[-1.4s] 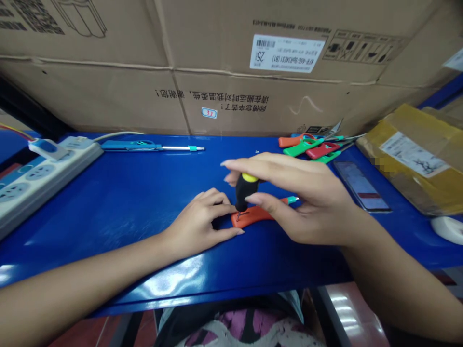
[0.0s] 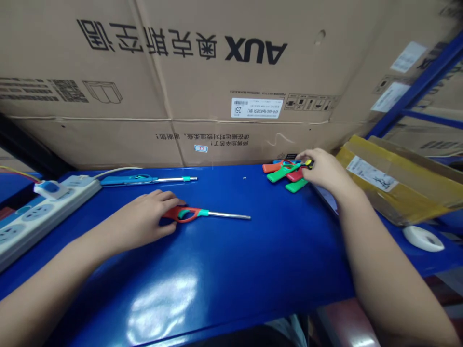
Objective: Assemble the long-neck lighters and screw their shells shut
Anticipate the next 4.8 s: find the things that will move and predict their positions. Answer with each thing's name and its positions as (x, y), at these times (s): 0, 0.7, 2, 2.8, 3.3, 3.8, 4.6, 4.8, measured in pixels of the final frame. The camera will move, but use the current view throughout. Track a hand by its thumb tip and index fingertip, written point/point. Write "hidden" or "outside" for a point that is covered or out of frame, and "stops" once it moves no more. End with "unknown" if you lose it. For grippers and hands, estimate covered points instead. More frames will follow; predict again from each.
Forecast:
black and yellow screwdriver: (307, 164) (291, 173) (301, 182) (241, 226) (269, 186) (286, 176) (254, 218) (255, 219)
orange long-neck lighter: (188, 214) (181, 198) stops
red long-neck lighter: (295, 175) (282, 170) (235, 215) (218, 219) (234, 211) stops
green long-neck lighter: (298, 184) (298, 184) (296, 187) (233, 237) (246, 236) stops
green long-neck lighter: (284, 172) (284, 172) (284, 172) (284, 172) (284, 172) (273, 174) (219, 206) (217, 214)
left hand: (173, 220)/(184, 208) (181, 203)/(186, 194) (212, 230)/(215, 216) (215, 231)/(219, 213) (220, 246)/(221, 231) (217, 248)/(227, 217) (216, 238)/(210, 196) (212, 229)/(215, 204)
right hand: (303, 169)/(297, 161) (282, 175)/(276, 173) (302, 191)/(293, 182) (228, 230)/(227, 233) (265, 188)/(259, 185) (283, 178)/(277, 169) (248, 206)/(227, 193) (242, 219)/(223, 207)

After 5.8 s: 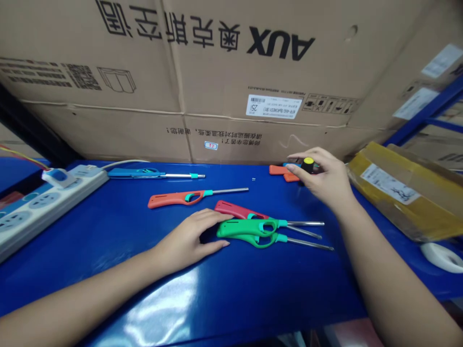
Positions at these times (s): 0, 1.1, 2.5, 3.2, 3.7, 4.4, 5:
black and yellow screwdriver: (307, 167) (292, 171) (260, 211) (246, 203) (260, 201) (251, 212) (237, 212)
green long-neck lighter: (257, 227) (258, 233) (248, 235) (249, 238) (252, 237) (247, 235) (248, 235)
tiny metal screw: (253, 178) (248, 183) (219, 223) (220, 230) (220, 237) (220, 241) (217, 243)
left hand: (228, 244)/(235, 220) (229, 252)/(235, 224) (220, 227)/(224, 225) (222, 229)/(221, 220) (231, 252)/(235, 231) stops
right hand: (288, 166)/(289, 162) (310, 146)/(299, 164) (267, 193)/(267, 207) (244, 207)/(243, 199) (264, 183)/(268, 183) (252, 203)/(253, 199) (245, 212)/(225, 181)

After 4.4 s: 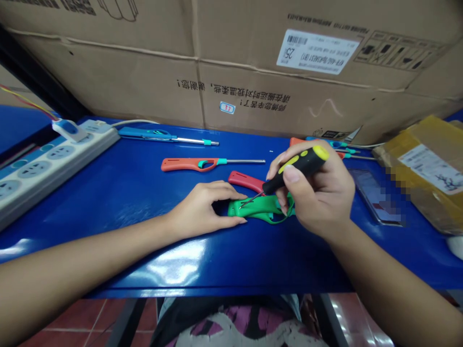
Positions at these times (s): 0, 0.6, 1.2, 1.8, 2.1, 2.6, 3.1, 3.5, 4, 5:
black and yellow screwdriver: (280, 179) (267, 175) (248, 167) (259, 174) (259, 170) (261, 176) (266, 171) (264, 171) (269, 178) (258, 177)
right hand: (284, 168)/(283, 165) (277, 177)/(257, 135) (250, 162)/(225, 135) (247, 178)/(230, 154) (241, 172)/(239, 160) (265, 159)/(242, 157) (252, 173)/(246, 160) (252, 177)/(245, 160) (266, 171)/(239, 161) (254, 174)/(241, 159)

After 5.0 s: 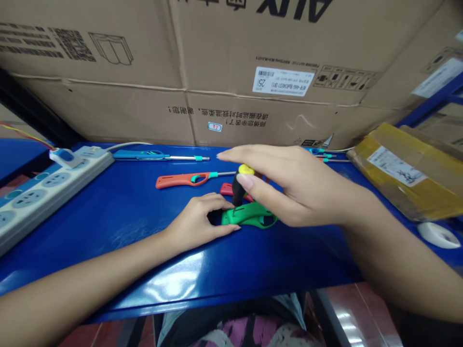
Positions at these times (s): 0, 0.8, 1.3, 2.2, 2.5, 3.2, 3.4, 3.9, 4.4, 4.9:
black and yellow screwdriver: (240, 187) (249, 184) (237, 184) (321, 127) (315, 154) (294, 175) (286, 182) (263, 204) (264, 200) (300, 155)
green long-neck lighter: (258, 211) (259, 211) (258, 212) (256, 201) (256, 204) (257, 215) stops
orange long-neck lighter: hidden hidden hidden (312, 155) (303, 158) (256, 193) (239, 201) (242, 205) (244, 204) (254, 205)
left hand: (238, 227)/(237, 210) (239, 226)/(239, 209) (238, 227)/(236, 210) (229, 208)/(233, 194) (227, 204)/(232, 193) (234, 210)/(229, 180) (236, 216)/(235, 197) (232, 216)/(234, 201) (232, 215)/(234, 201) (233, 212)/(236, 201)
right hand: (235, 185)/(227, 173) (235, 185)/(219, 180) (230, 197)/(233, 180) (313, 133)/(302, 117) (314, 159)/(311, 153) (269, 182)/(258, 179) (257, 197)/(250, 195) (250, 209)/(251, 203) (251, 212)/(253, 197) (300, 160)/(295, 151)

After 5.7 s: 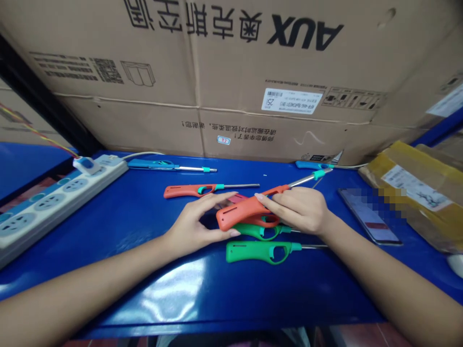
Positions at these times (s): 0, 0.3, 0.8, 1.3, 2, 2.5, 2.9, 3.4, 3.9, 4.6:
black and yellow screwdriver: hidden hidden (311, 163) (290, 176) (296, 169) (296, 168) (295, 174) (277, 192) (276, 195) (276, 197)
orange long-neck lighter: (257, 205) (253, 208) (257, 213) (263, 217) stops
tiny metal screw: hidden hidden hidden (265, 175) (268, 170) (265, 167) (239, 188) (228, 205) (230, 210) (232, 212)
left hand: (238, 235)/(237, 195) (236, 236)/(240, 206) (236, 228)/(242, 209) (236, 233)/(243, 216) (234, 232)/(244, 213) (235, 233)/(243, 213) (234, 214)/(232, 194) (231, 210)/(232, 205) (231, 212)/(234, 209) (228, 215)/(233, 200)
right hand: (274, 205)/(255, 202) (276, 207)/(256, 205) (295, 167)/(287, 159) (283, 179)/(284, 176) (292, 168)/(293, 166) (293, 169)/(294, 166) (315, 155)/(305, 163) (295, 173)/(287, 183) (292, 179)/(285, 186) (293, 179)/(287, 187)

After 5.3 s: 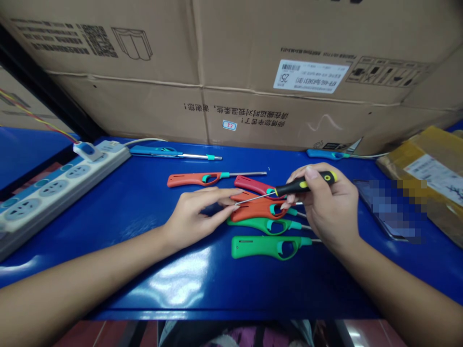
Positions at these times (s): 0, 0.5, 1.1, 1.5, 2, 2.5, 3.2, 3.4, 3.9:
black and yellow screwdriver: (288, 189) (288, 188) (292, 190) (292, 191) (293, 191) (297, 194) (296, 197) (296, 187) (271, 188)
tiny metal screw: (237, 204) (238, 206) (238, 209) (238, 210) (238, 208) (240, 211) (240, 210) (236, 208) (231, 217)
left hand: (235, 207)/(243, 192) (234, 211)/(244, 196) (236, 213)/(247, 204) (237, 215)/(248, 205) (236, 213)/(250, 205) (237, 215)/(249, 207) (238, 214)/(252, 206) (245, 226)/(252, 198) (242, 222)/(246, 204)
right hand: (304, 169)/(300, 177) (305, 167)/(300, 177) (311, 166)/(303, 178) (310, 167)/(304, 178) (311, 169)/(306, 181) (315, 174)/(311, 183) (306, 184)/(303, 187) (310, 165)/(306, 174) (268, 165)/(272, 179)

